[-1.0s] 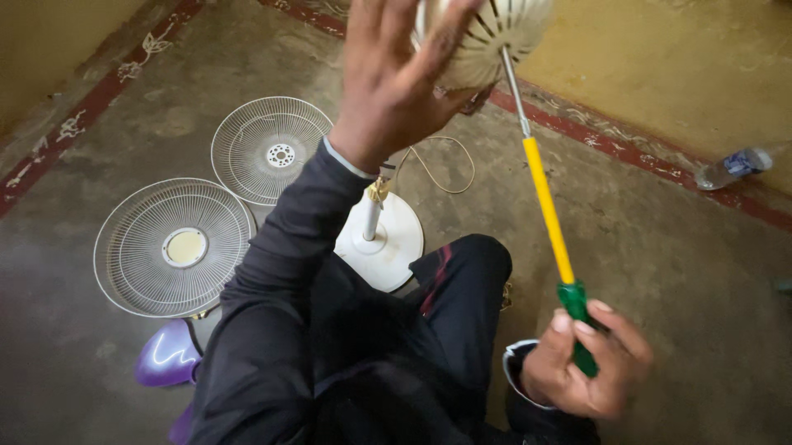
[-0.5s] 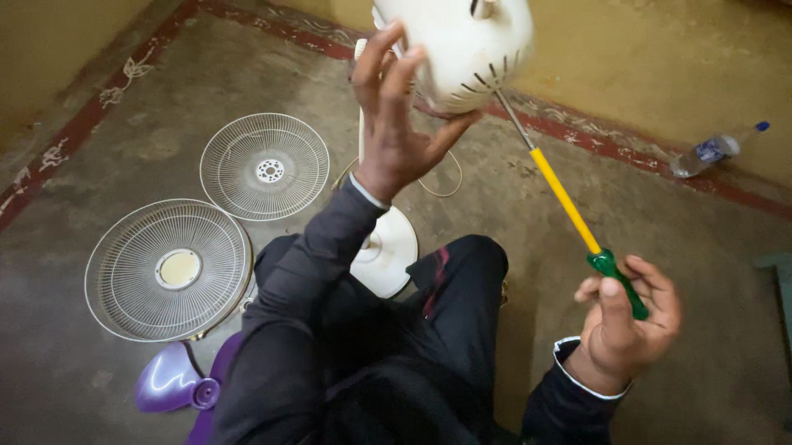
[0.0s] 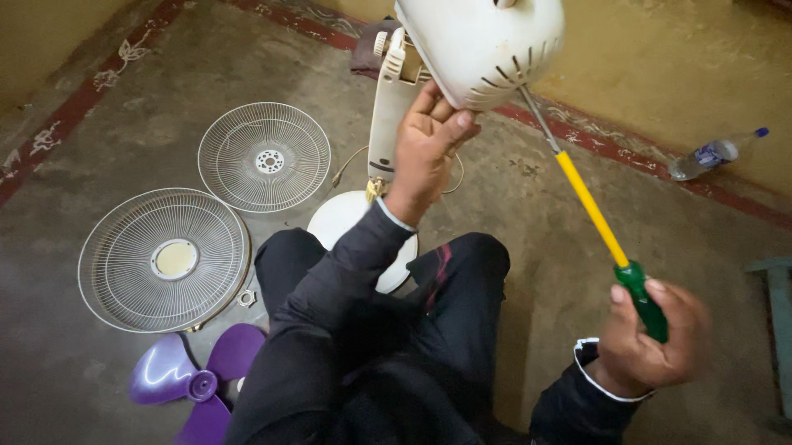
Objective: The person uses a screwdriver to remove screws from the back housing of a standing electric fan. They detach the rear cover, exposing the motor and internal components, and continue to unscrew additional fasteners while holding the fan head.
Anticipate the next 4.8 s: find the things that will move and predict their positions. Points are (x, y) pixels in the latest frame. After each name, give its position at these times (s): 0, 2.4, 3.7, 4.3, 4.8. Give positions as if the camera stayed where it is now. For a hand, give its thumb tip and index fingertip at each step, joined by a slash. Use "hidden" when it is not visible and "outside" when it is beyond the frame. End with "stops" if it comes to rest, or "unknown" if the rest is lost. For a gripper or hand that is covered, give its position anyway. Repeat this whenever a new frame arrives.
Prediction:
yellow screwdriver with green handle: (594, 214) (449, 126) (556, 93) outside (519, 39)
white pedestal fan with motor housing: (476, 49) hidden hidden outside outside
right hand: (625, 290)/(649, 293) (461, 198)/(449, 172) (494, 135)/(503, 124) outside outside

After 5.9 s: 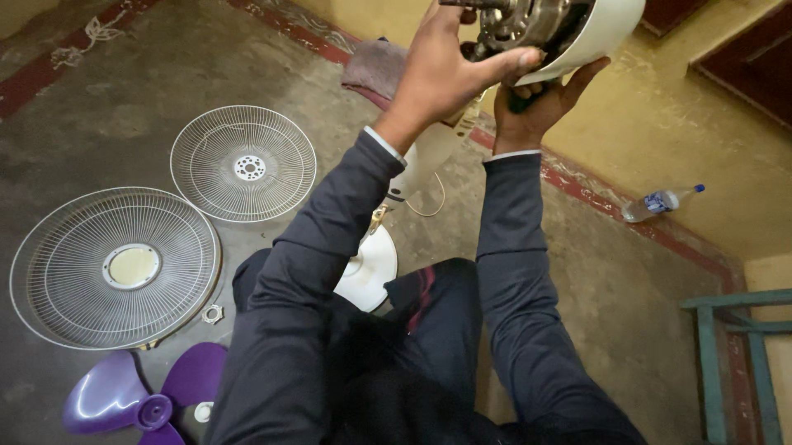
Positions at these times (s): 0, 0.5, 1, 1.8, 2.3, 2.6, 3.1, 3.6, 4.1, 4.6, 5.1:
yellow screwdriver with green handle: (522, 100) (526, 114) (537, 111) (533, 116) (542, 115) (534, 121) (543, 132) (542, 135) (652, 145) (607, 144) (676, 171)
white pedestal fan with motor housing: (551, 35) (559, 40) (563, 40) (574, 38) (582, 39) (581, 41) (578, 50) (577, 58) (543, 101) (533, 98) (530, 95)
left hand: (530, 64)/outside (480, 92)/(472, 32) (480, 96)/(477, 32) (495, 97)/(487, 39) (497, 98)/(472, 8) (503, 100)/(469, 9) (516, 129)/(468, 41) (507, 125)/(461, 41) (482, 127)/(442, 40) (559, 148)/(565, 91) (593, 137)/(589, 79)
right hand: (606, 62)/(563, 44) (609, 82)/(574, 50) (623, 71)/(580, 48) (621, 82)/(581, 59) (630, 84)/(587, 71) (623, 91)/(584, 64) (609, 78)/(579, 55) (628, 89)/(582, 62) (553, 199)/(546, 171) (557, 215)/(560, 174) (685, 241)/(719, 216)

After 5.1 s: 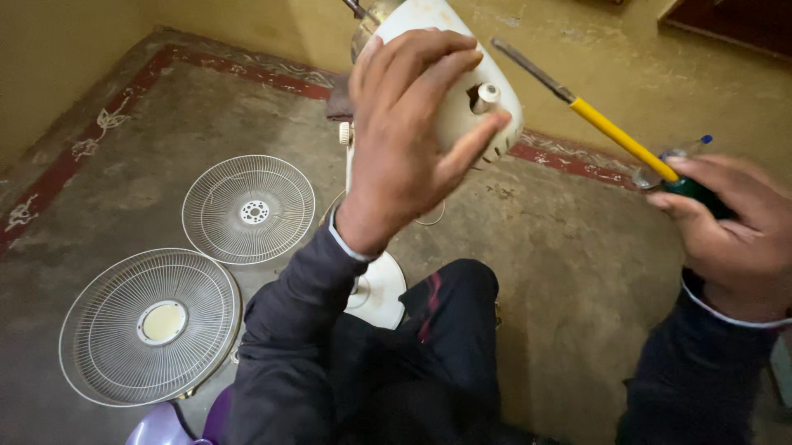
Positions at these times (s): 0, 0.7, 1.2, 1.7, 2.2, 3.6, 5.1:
yellow screwdriver with green handle: (615, 132) (448, 236) (534, 249) (568, 241) (562, 245) (593, 239) (597, 238)
white pedestal fan with motor housing: (452, 93) (432, 85) (419, 105) (428, 109) (426, 106) (436, 107) (437, 108)
left hand: (498, 120)/(475, 70) (460, 238)/(465, 214) (418, 170)/(436, 130) (405, 148)/(448, 108) (410, 146)/(444, 108) (429, 148)/(458, 110) (431, 149)/(460, 113)
right hand: (640, 199)/(665, 168) (496, 277)/(495, 253) (560, 297)/(571, 279) (597, 298)/(610, 280) (613, 310)/(615, 284) (634, 308)/(649, 277) (660, 299)/(629, 285)

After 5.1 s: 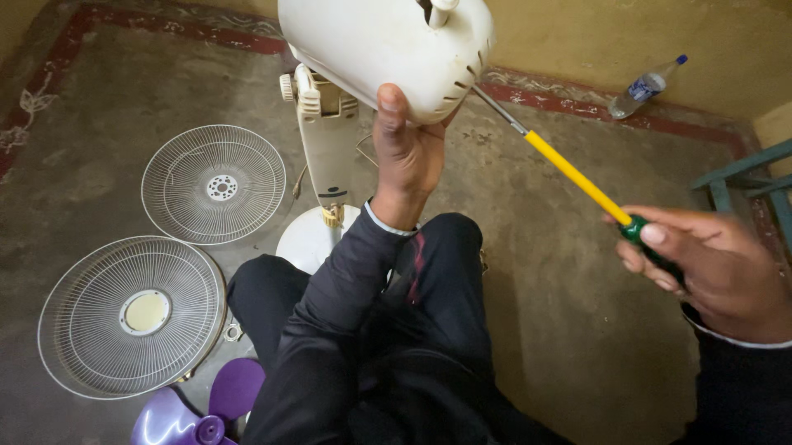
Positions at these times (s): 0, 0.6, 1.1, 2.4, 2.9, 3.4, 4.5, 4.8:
yellow screwdriver with green handle: (578, 178) (581, 173) (599, 155) (587, 183) (594, 158) (576, 187) (586, 179) (608, 173)
white pedestal fan with motor housing: (384, 52) (378, 51) (394, 51) (392, 51) (392, 51) (396, 53) (395, 55) (406, 59)
left hand: (385, 103)/(414, 53) (387, 101)/(412, 52) (401, 101)/(421, 57) (394, 100)/(421, 53) (396, 101)/(419, 51) (399, 103)/(422, 53) (399, 104)/(428, 59) (415, 103)/(430, 58)
right hand: (646, 236)/(613, 224) (650, 233)/(630, 208) (659, 206)/(666, 183) (648, 251)/(627, 231) (655, 214)/(657, 188) (645, 254)/(610, 220) (679, 236)/(634, 225) (667, 240)/(680, 215)

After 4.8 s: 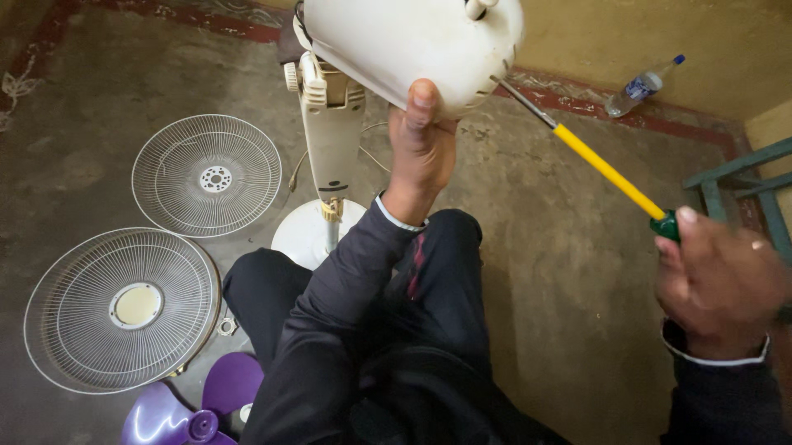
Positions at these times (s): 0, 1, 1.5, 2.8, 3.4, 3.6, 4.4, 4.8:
yellow screwdriver with green handle: (606, 169) (586, 179) (594, 175) (592, 179) (586, 178) (597, 174) (593, 162) (573, 181)
right hand: (663, 237)/(677, 212) (641, 247)/(629, 222) (637, 241)/(631, 216) (639, 243)/(652, 213) (643, 241)/(633, 216) (633, 231)/(647, 211) (639, 216)/(647, 195) (652, 252)/(628, 208)

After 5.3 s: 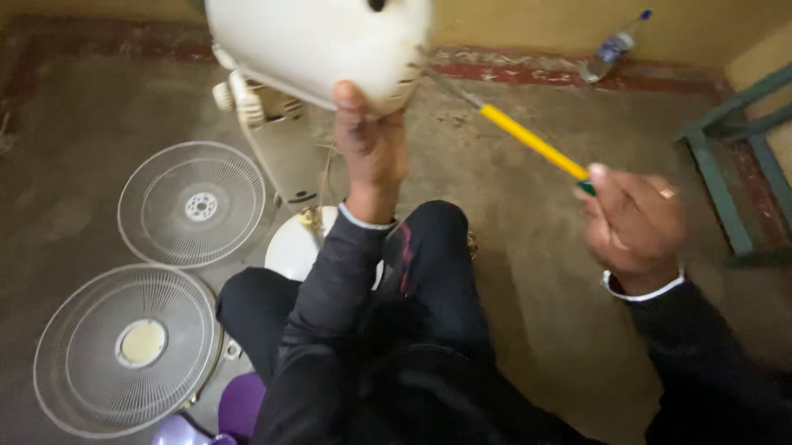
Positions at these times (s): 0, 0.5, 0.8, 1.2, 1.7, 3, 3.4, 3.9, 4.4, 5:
yellow screwdriver with green handle: (530, 140) (523, 155) (546, 136) (523, 153) (537, 142) (529, 158) (530, 164) (568, 159) (569, 161) (561, 155)
white pedestal fan with motor housing: (319, 49) (316, 44) (322, 51) (324, 51) (323, 40) (308, 54) (302, 53) (300, 50) (297, 38) (305, 27)
left hand: (340, 98)/(357, 52) (333, 94)/(342, 38) (343, 97)/(358, 42) (345, 97)/(361, 43) (358, 99)/(383, 43) (325, 111)/(362, 44) (303, 102)/(352, 37) (305, 110)/(342, 34) (306, 112)/(340, 38) (323, 109)/(349, 36)
right hand: (591, 202)/(611, 165) (600, 206)/(576, 196) (618, 200)/(651, 163) (608, 191)/(560, 189) (601, 200)/(615, 182) (715, 271)/(677, 231) (778, 314)/(709, 278) (764, 286)/(732, 243) (727, 269)/(721, 230) (671, 237)/(674, 208)

